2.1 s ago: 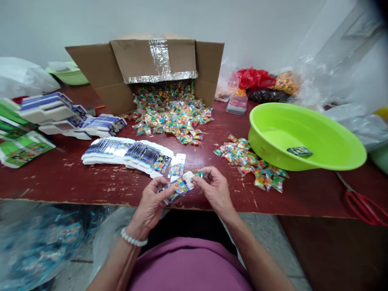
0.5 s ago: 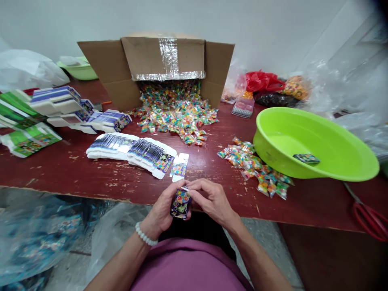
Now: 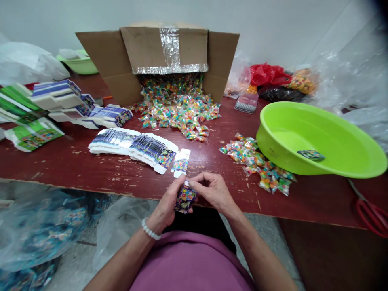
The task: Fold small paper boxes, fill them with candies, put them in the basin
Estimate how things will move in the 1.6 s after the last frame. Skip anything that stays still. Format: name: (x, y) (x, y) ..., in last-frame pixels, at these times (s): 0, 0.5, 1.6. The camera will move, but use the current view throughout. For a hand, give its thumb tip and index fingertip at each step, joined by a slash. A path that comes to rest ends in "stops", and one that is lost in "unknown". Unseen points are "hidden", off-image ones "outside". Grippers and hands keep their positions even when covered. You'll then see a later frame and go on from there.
small purple printed paper box: (185, 199) (183, 197) (313, 153)
small purple printed paper box: (181, 163) (181, 163) (188, 177)
left hand: (186, 176)/(196, 184) (185, 177)/(191, 179) (191, 183)/(181, 178)
right hand: (189, 184)/(189, 186) (183, 213)/(184, 180) (200, 166)/(204, 158)

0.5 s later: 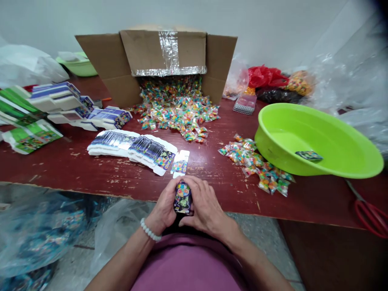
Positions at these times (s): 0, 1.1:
small purple printed paper box: (183, 198) (312, 154)
small purple printed paper box: (180, 164) (188, 178)
left hand: (185, 178)/(191, 180) (191, 184)/(181, 179)
right hand: (183, 215)/(183, 182) (200, 167)/(204, 159)

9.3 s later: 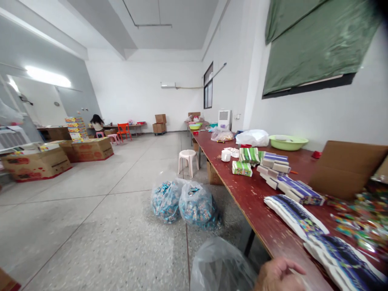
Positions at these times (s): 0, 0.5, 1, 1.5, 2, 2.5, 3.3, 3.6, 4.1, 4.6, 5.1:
left hand: (306, 288)/(303, 274) outside outside outside outside outside outside outside outside outside/(372, 281) outside/(363, 278)

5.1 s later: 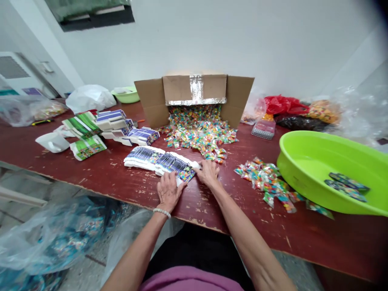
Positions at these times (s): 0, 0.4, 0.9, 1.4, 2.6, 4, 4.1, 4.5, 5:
small purple printed paper box: (186, 175) (192, 178) (189, 209) (186, 202) (189, 214) (185, 212) (185, 210) (184, 198) (196, 223)
small clear candy packet: (208, 175) (208, 175) (208, 175) (208, 175) (208, 175) (208, 172) (210, 172) (203, 209) hidden
left hand: (186, 181)/(176, 175) (186, 186)/(179, 181) (192, 218)/(206, 210) (201, 209)/(199, 208) (191, 204)/(187, 194) (191, 205)/(186, 196) (190, 203)/(185, 191) (181, 194)/(173, 185) (203, 226)/(206, 206)
right hand: (195, 166)/(198, 166) (207, 168)/(206, 170) (196, 182)/(196, 183) (190, 196)/(187, 196) (194, 195)/(193, 195) (212, 173)/(211, 174) (215, 172)/(214, 174) (209, 204)/(204, 202) (200, 202)/(197, 191)

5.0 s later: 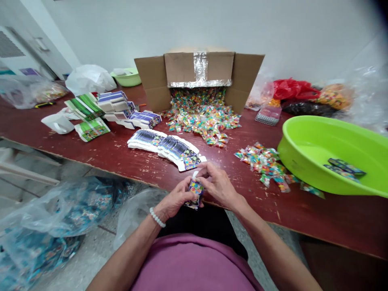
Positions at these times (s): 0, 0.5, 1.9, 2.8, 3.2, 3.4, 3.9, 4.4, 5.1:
small purple printed paper box: (194, 194) (190, 193) (194, 196) (189, 195) (194, 193) (244, 166) (290, 168) (342, 170) (342, 170)
small purple printed paper box: (192, 162) (192, 162) (192, 162) (192, 162) (192, 162) (195, 160) (196, 160) (193, 200) (196, 191)
left hand: (201, 197)/(204, 183) (194, 177)/(200, 182) (193, 173)/(204, 179) (192, 177)/(197, 181) (190, 173)/(199, 176) (195, 167)/(191, 156) (194, 165)/(190, 162) (203, 203)/(208, 203) (208, 192)/(205, 191)
right hand: (199, 177)/(196, 168) (196, 181)/(195, 179) (197, 183)/(195, 181) (191, 189)/(191, 184) (194, 205)/(191, 178) (237, 176)/(244, 155) unknown

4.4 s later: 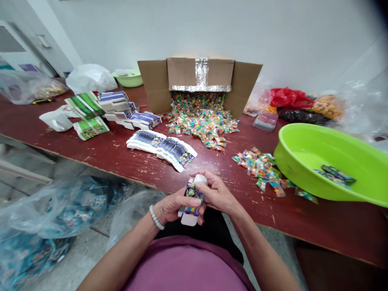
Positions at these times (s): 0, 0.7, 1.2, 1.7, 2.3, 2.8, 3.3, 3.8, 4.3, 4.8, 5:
small purple printed paper box: (192, 200) (193, 191) (197, 188) (198, 195) (195, 197) (195, 195) (197, 197) (198, 183) (196, 183) (199, 199) (196, 197)
small clear candy packet: hidden hidden hidden hidden hidden hidden hidden (276, 185) (225, 183) (206, 189) hidden
left hand: (201, 204)/(205, 204) (206, 194)/(203, 192) (201, 190)/(194, 171) (202, 187)/(198, 181) (194, 179)/(202, 187) (194, 176)/(204, 196) (201, 178)/(205, 179) (204, 182)/(195, 169) (197, 180)/(186, 174) (204, 201)/(207, 192) (203, 197)/(206, 184)
right hand: (196, 183)/(193, 174) (201, 182)/(198, 184) (202, 181)/(203, 173) (203, 178)/(203, 184) (201, 180)/(198, 182) (199, 179)/(199, 183) (201, 186)/(197, 184) (280, 188)/(286, 191) (236, 185)/(233, 182) (207, 183)/(207, 176) (204, 181)/(202, 176)

